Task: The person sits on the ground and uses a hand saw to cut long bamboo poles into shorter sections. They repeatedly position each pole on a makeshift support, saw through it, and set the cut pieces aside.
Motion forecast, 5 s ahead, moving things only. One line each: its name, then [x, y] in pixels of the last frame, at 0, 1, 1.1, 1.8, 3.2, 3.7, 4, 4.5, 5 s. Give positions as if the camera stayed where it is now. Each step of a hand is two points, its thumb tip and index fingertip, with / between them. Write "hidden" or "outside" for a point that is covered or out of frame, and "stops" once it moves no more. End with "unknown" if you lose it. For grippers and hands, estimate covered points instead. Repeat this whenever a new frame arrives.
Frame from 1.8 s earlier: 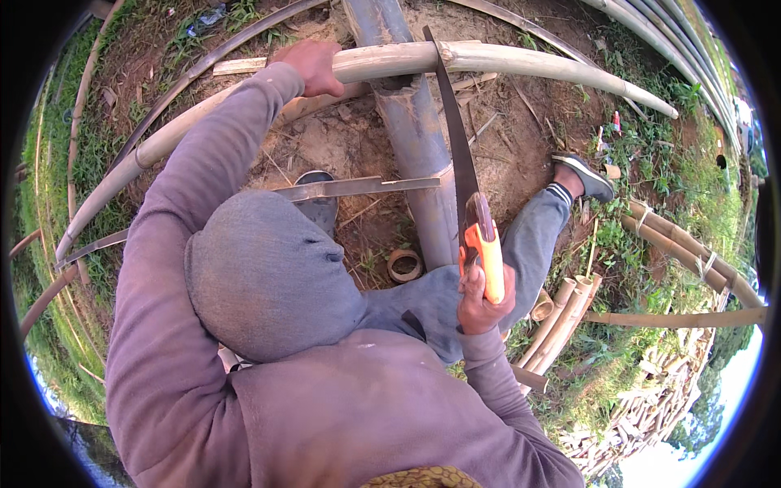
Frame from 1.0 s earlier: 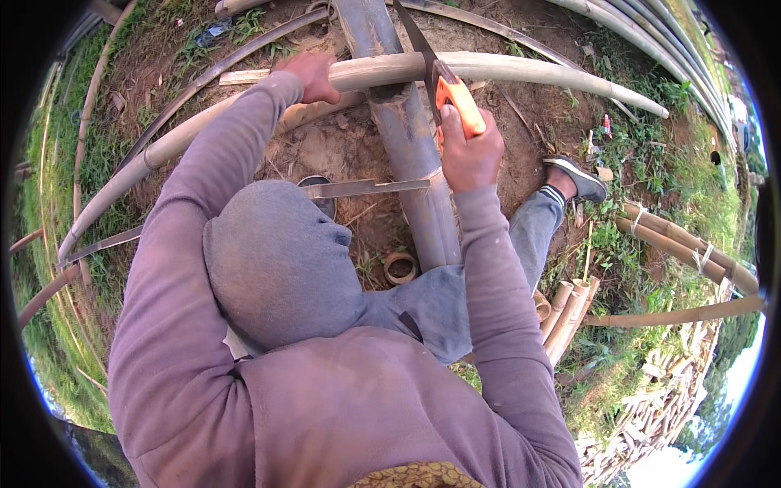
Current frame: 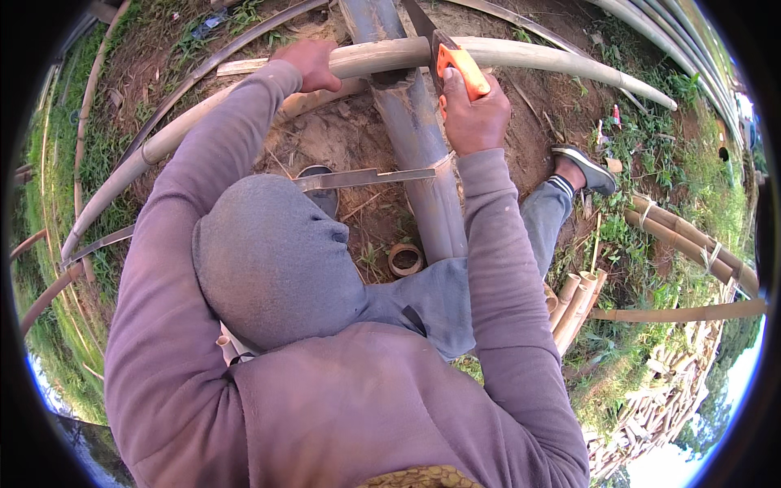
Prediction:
hand saw with orange handle: [439, 44] [436, 39] [437, 46] [456, 163] [427, 40] [431, 41] [449, 173] [448, 177] [531, 155]
thick bamboo pole section: [189, 122] [188, 127] [187, 128] [186, 132] [188, 125] [191, 122] [191, 127] [189, 126] [219, 115]
long pale bamboo pole: [555, 59] [560, 65] [561, 63] [544, 54] [555, 60] [557, 62] [542, 56] [549, 81] [549, 81]
left hand: [330, 84]/[330, 56] [331, 88]/[328, 60] [330, 89]/[328, 61] [323, 89]/[318, 63] [326, 86]/[326, 59] [332, 86]/[326, 60] [322, 92]/[318, 63] [324, 87]/[321, 58] [192, 99]/[149, 106]
right hand: [450, 93]/[455, 105] [446, 98]/[457, 107] [443, 96]/[455, 102] [463, 235]/[472, 231] [437, 69]/[448, 78] [440, 68]/[449, 79] [454, 231]/[467, 224] [457, 239]/[470, 234] [481, 197]/[508, 189]

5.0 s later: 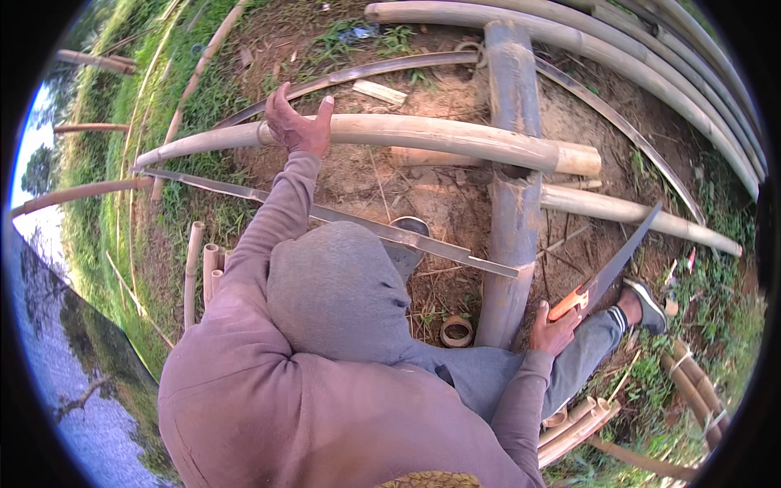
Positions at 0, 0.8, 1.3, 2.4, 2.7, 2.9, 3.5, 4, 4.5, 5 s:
hand saw with orange handle: [604, 278] [576, 276] [576, 276] [574, 260] [568, 280] [571, 271] [580, 271] [592, 267] [588, 271] [585, 269]
thick bamboo pole section: [348, 128] [261, 165] [249, 309] hidden hidden hidden hidden hidden hidden hidden
long pale bamboo pole: [641, 216] [641, 216] [641, 216] [641, 216] [663, 217] [668, 186] [471, 156] [466, 146] stops
split bamboo measuring strip: [342, 76] [342, 76] [342, 76] [342, 76] [342, 76] [342, 76] [342, 76] [342, 76] [342, 76] [367, 74]
left hand: [327, 100]/[284, 86] [301, 122]/[323, 119] [203, 352]/[212, 348] [521, 196]/[548, 173] [554, 203]/[568, 177] [589, 163]/[606, 139] [195, 148]/[199, 115] [558, 107]/[580, 90] [561, 107]/[568, 89] [350, 93]/[357, 74]
right hand: [546, 304]/[572, 305] [672, 174]/[681, 173] [401, 159]/[405, 130] [564, 284]/[580, 292] [561, 305]/[556, 305] [562, 293]/[576, 300] [566, 282]/[584, 278] [559, 279]/[581, 270] [556, 287]/[572, 278] [548, 284]/[560, 276]

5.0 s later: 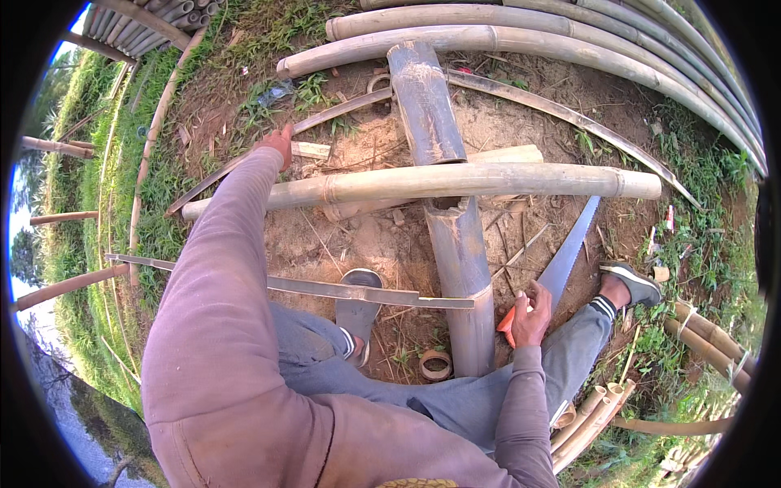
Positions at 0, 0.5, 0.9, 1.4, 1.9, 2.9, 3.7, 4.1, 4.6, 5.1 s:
hand saw with orange handle: [555, 271] [494, 328] [494, 328] [494, 328] [494, 328] [550, 285] [542, 313] [468, 305] [468, 302] [464, 267]
long pale bamboo pole: [415, 182] [415, 182] [415, 182] [415, 182] [390, 170] [434, 163] [392, 165] [404, 166] [407, 170] [403, 173]
split bamboo measuring strip: [299, 127] [275, 117] [288, 178] [278, 201] [302, 195] [355, 175] [292, 195] [294, 198] [289, 205] [284, 211]
left hand: [283, 153]/[287, 131] [254, 126]/[270, 105] [337, 195]/[351, 181] [322, 202]/[332, 189] [319, 200]/[325, 182] [351, 188]/[355, 164] [355, 185]/[357, 160] [357, 185]/[360, 161] stops
right hand: [519, 296]/[530, 284] [500, 275]/[515, 252] [462, 241]/[471, 196] [429, 215]/[427, 180] [417, 208]/[417, 175] [498, 319]/[519, 308] [509, 365]/[518, 344] [457, 358]/[467, 344] [463, 355]/[466, 344] [465, 319]/[466, 313]

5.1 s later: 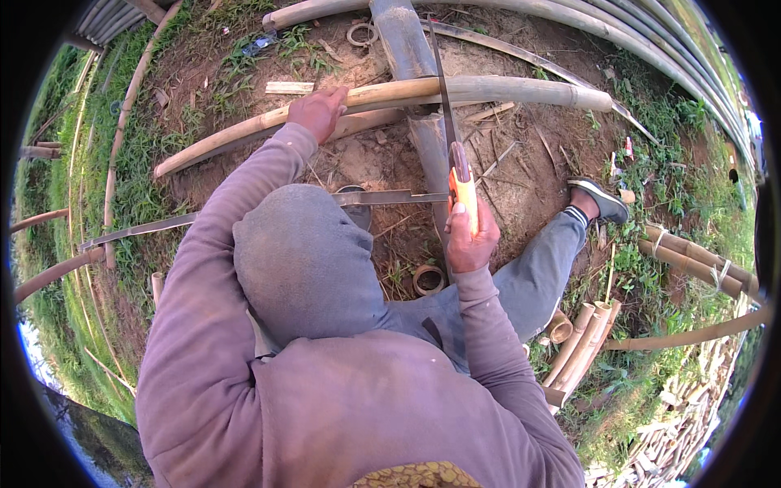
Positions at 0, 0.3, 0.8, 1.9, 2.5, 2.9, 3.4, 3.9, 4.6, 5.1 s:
hand saw with orange handle: [454, 140] [508, 160] [494, 149] [492, 164] [494, 183] [491, 164] [488, 135] [474, 89] [491, 155] [500, 175]
long pale bamboo pole: [384, 98] [382, 97] [396, 96] [393, 98] [394, 99] [396, 97] [398, 97] [394, 99] [401, 101] [400, 99]
split bamboo measuring strip: [287, 115] [332, 159] stops
left hand: [344, 113]/[345, 94] [347, 150]/[343, 121] [361, 120]/[355, 97] [373, 117]/[366, 98] [381, 117]/[367, 97] [376, 120]/[369, 97] [376, 113]/[370, 91] [379, 115]/[375, 89] [389, 118]/[387, 96] [386, 120]/[389, 95]
right hand: [457, 206]/[456, 205] [506, 234]/[505, 226] [484, 226]/[503, 211] [498, 234]/[521, 212] [500, 259]/[520, 235] [499, 232]/[520, 210] [498, 202]/[517, 182] [493, 147]/[510, 133] [504, 231]/[516, 224] [512, 251]/[522, 241]

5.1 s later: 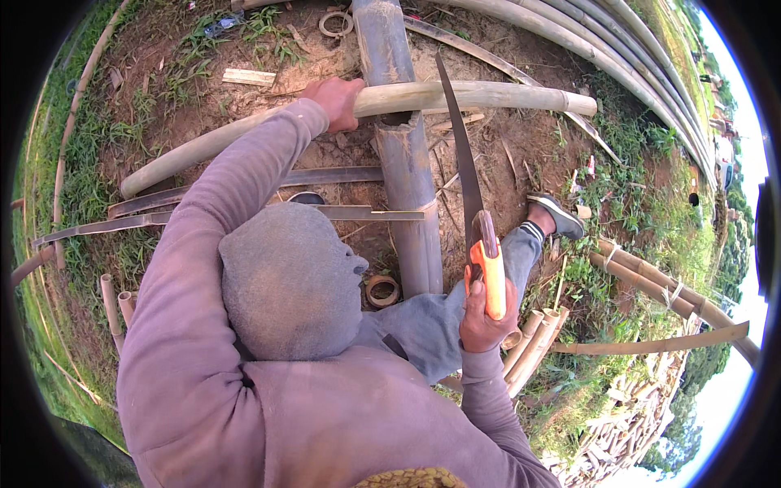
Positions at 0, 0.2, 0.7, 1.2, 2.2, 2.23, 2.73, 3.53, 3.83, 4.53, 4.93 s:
hand saw with orange handle: [473, 205] [458, 93] [462, 110] [465, 128] [468, 141] [462, 117] [466, 148] [470, 177] [462, 110] [465, 161] [465, 110]
right hand: [475, 279]/[486, 268] [465, 141]/[476, 137] [465, 165]/[478, 162] [470, 190]/[481, 188] [475, 202]/[499, 179] [473, 185]/[495, 163] [474, 217]/[497, 193] [475, 241]/[500, 215] [471, 174]/[491, 153] [465, 231]/[491, 207] [464, 170]/[485, 151]

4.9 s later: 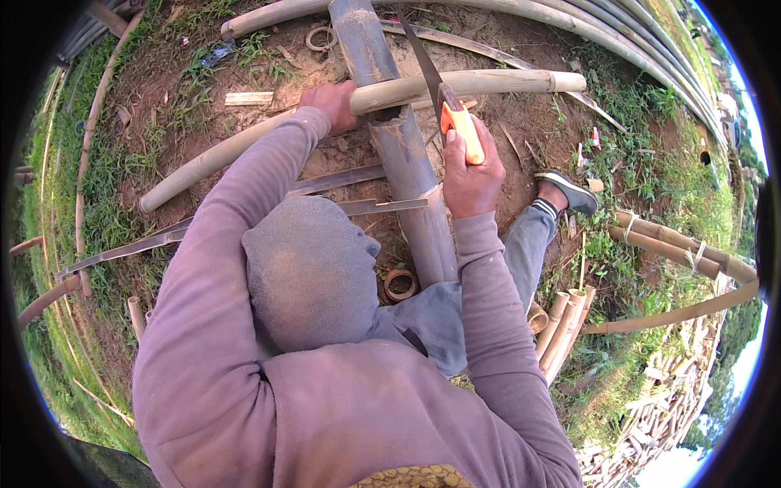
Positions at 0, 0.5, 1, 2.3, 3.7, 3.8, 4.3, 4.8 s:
hand saw with orange handle: [441, 93] [441, 91] [440, 94] [443, 110] [455, 162] [441, 99] [443, 101] [437, 91]
right hand: [451, 150]/[469, 128] [453, 148]/[471, 125] [457, 151]/[475, 128] [454, 168]/[473, 144] [471, 226]/[488, 200] [457, 158]/[474, 134] [460, 159]/[476, 135] [452, 137]/[469, 117]

